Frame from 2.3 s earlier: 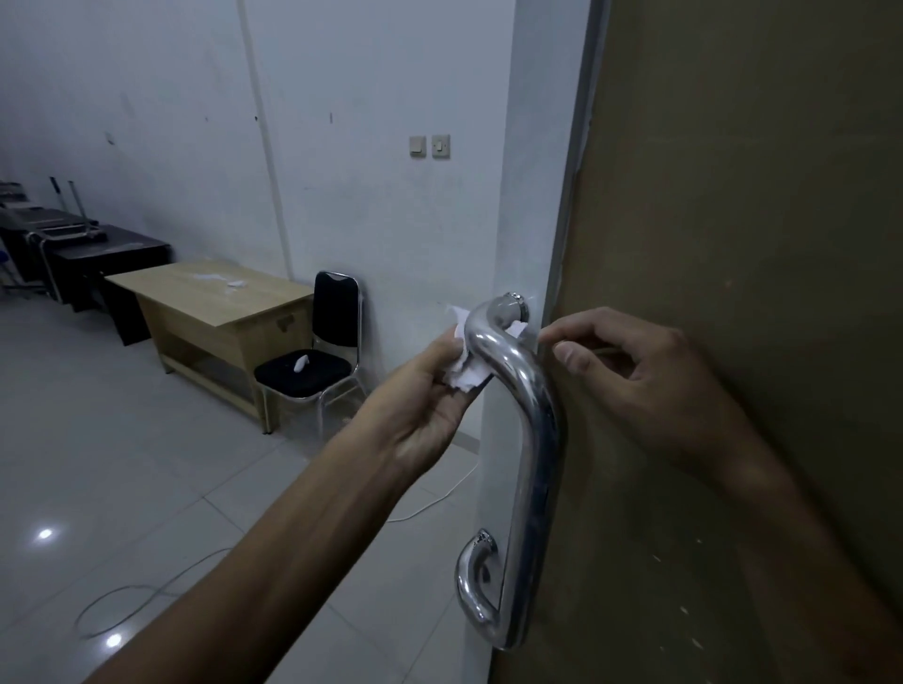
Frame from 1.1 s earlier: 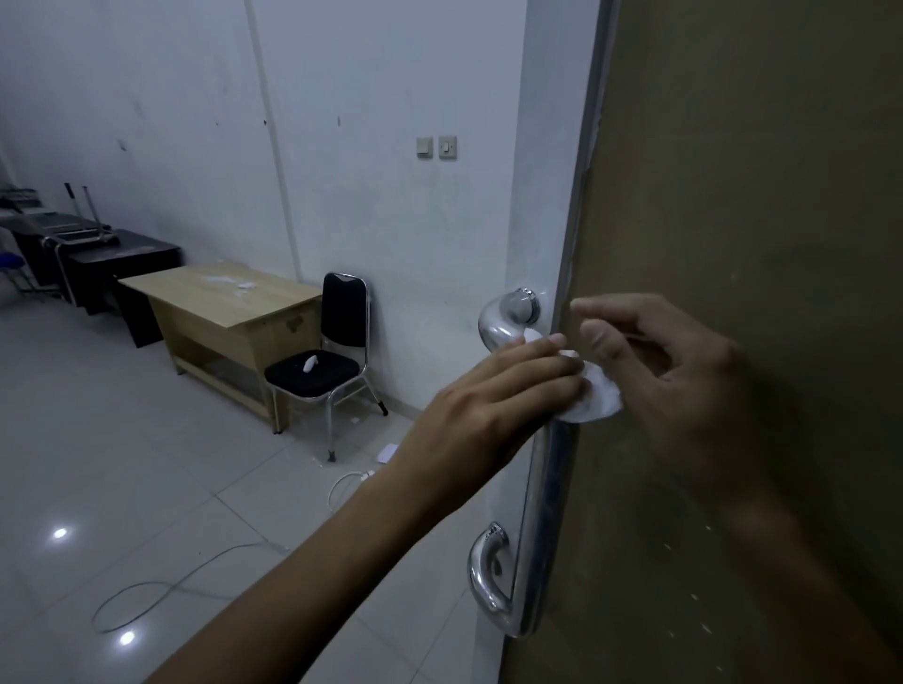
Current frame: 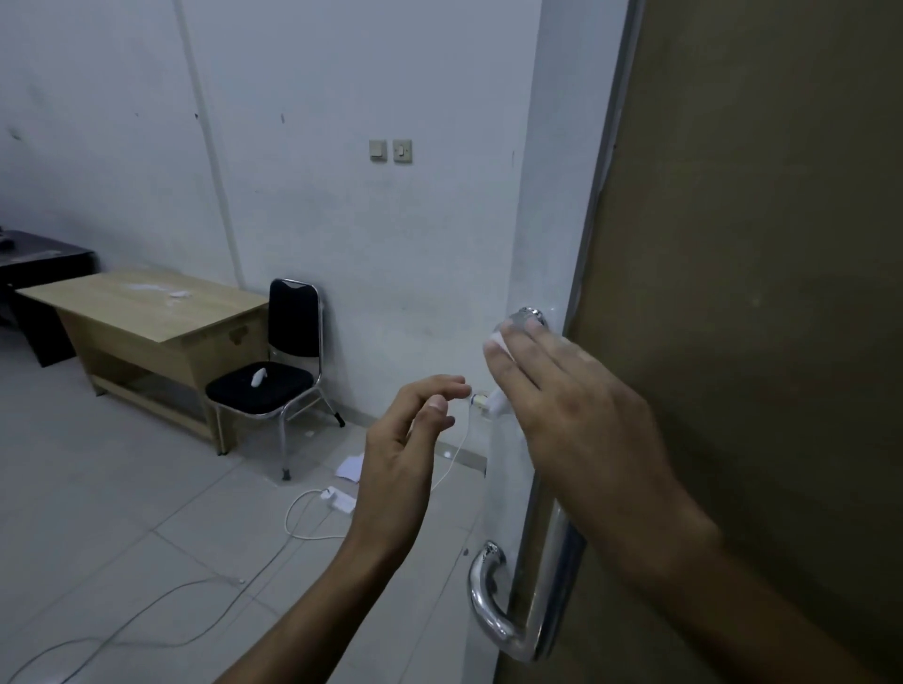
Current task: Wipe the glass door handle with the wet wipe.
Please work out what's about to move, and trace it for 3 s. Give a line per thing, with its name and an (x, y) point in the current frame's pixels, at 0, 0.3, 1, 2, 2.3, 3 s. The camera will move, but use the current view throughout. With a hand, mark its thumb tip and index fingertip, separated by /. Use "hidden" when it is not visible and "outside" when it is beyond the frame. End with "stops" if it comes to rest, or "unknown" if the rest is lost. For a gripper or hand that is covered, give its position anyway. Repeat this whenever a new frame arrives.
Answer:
white wet wipe: (499, 353) (488, 371) (571, 392) (566, 507) (569, 445) (632, 466)
left hand: (436, 397)/(471, 388) (446, 391)/(472, 369) (497, 394)/(506, 352) (499, 435)/(495, 387) (603, 559)/(592, 504) (581, 439)/(639, 429)
right hand: (525, 388)/(504, 349) (511, 362)/(502, 322) (586, 360)/(531, 409) (550, 520)/(604, 458) (576, 459)/(600, 379) (649, 493)/(620, 415)

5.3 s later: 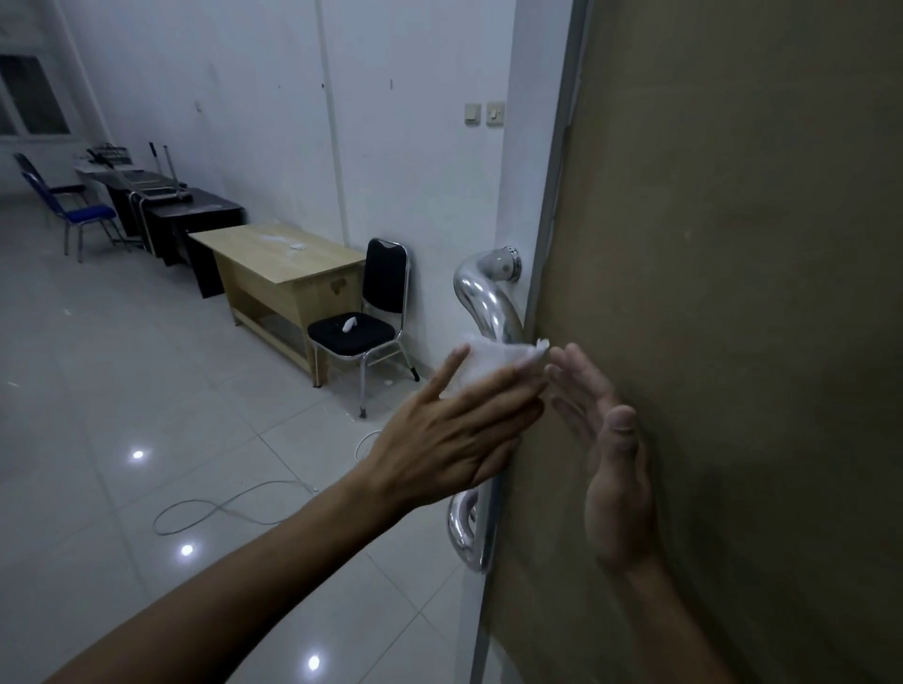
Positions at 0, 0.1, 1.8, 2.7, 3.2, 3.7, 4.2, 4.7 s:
white wet wipe: hidden (491, 326) (472, 283) (465, 263) (487, 255) (479, 268) (485, 319) (442, 281)

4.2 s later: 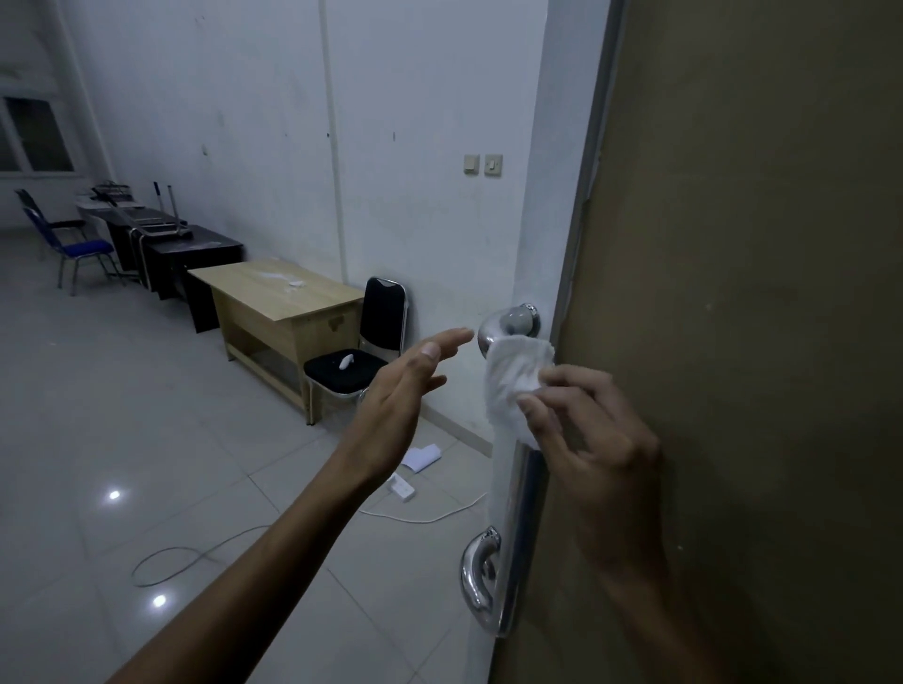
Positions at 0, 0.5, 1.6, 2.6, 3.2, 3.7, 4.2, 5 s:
white wet wipe: (516, 381) (469, 339) (492, 323) (537, 384) (531, 496) (502, 611) (482, 559) (475, 547)
left hand: (429, 344)/(473, 329) (407, 343)/(447, 335) (504, 323)/(532, 338) (575, 441)/(549, 368) (555, 521)/(523, 437) (518, 622)/(517, 564) (475, 598)/(487, 554) (470, 536)/(493, 543)
right hand: (527, 396)/(530, 391) (491, 345)/(469, 341) (566, 360)/(542, 336) (621, 395)/(582, 385) (615, 492)/(568, 454) (590, 542)/(544, 507) (583, 555)/(540, 533) (583, 555)/(536, 530)

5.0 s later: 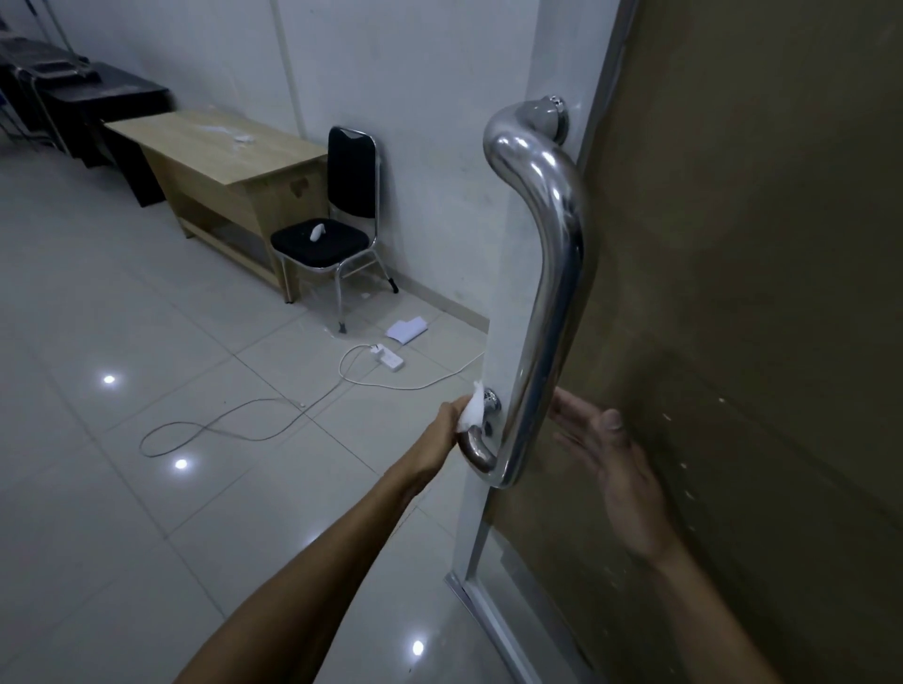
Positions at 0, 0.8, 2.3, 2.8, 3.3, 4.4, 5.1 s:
white wet wipe: (473, 410) (489, 405) (485, 456) (453, 435) (482, 454) (537, 397) (544, 355)
left hand: (468, 400)/(491, 405) (485, 424)/(495, 400) (507, 491)/(466, 442) (439, 434)/(478, 435) (498, 472)/(485, 437) (531, 458)/(526, 386) (445, 423)/(469, 372)
right hand: (611, 415)/(546, 391) (622, 417)/(550, 395) (610, 451)/(539, 427) (596, 452)/(539, 432) (602, 458)/(543, 436) (551, 495)/(550, 442) (528, 352)/(548, 311)

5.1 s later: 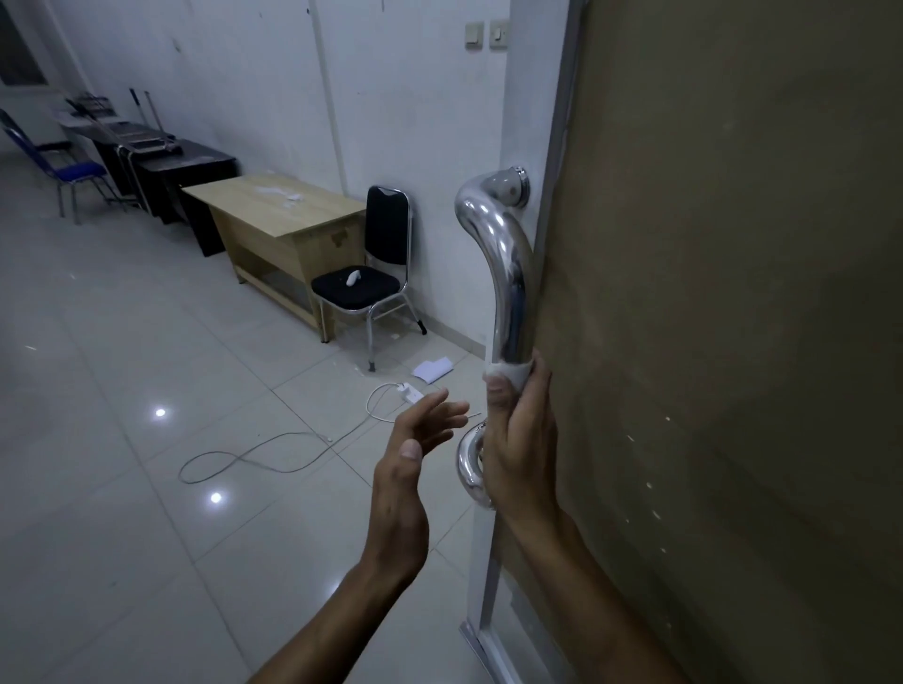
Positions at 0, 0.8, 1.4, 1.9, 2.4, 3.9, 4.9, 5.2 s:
white wet wipe: (509, 375) (518, 383) (506, 380) (512, 384) (503, 412) (478, 490) (459, 441) (476, 480)
left hand: (417, 427)/(446, 389) (417, 425)/(466, 414) (468, 436)/(491, 395) (500, 422)/(492, 362) (474, 344)/(540, 363) (472, 487)/(509, 479) (462, 480)/(491, 477) (472, 467)/(503, 468)
right hand: (493, 372)/(517, 339) (533, 358)/(486, 355) (481, 394)/(517, 352) (495, 414)/(533, 352) (555, 437)/(559, 386) (531, 485)/(528, 462) (528, 518)/(523, 490) (539, 518)/(532, 491)

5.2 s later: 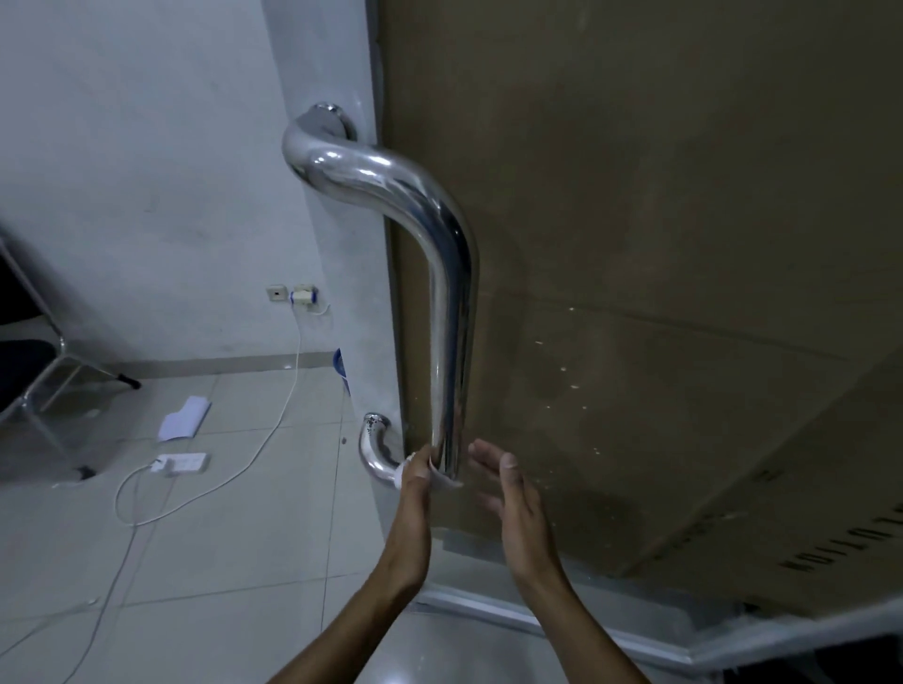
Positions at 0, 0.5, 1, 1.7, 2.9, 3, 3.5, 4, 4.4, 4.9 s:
white wet wipe: (435, 472) (446, 446) (445, 438) (448, 447) (456, 480) (448, 478) (438, 423) (445, 413) (441, 405) (450, 426)
left hand: (428, 464)/(444, 443) (420, 419)/(439, 394) (413, 440)/(432, 406) (380, 484)/(396, 463) (380, 507)/(394, 468) (382, 511)/(395, 469) (378, 503)/(393, 463) (412, 471)/(419, 412) (446, 423)/(441, 372) (417, 371)/(464, 407)
right hand: (506, 457)/(472, 442) (502, 457)/(479, 432) (433, 458)/(459, 404) (462, 420)/(432, 413) (455, 440)/(438, 442) (461, 456)/(448, 446) (424, 407)/(452, 393) (414, 405)/(450, 354) (456, 400)/(476, 348) (515, 406)/(482, 383)

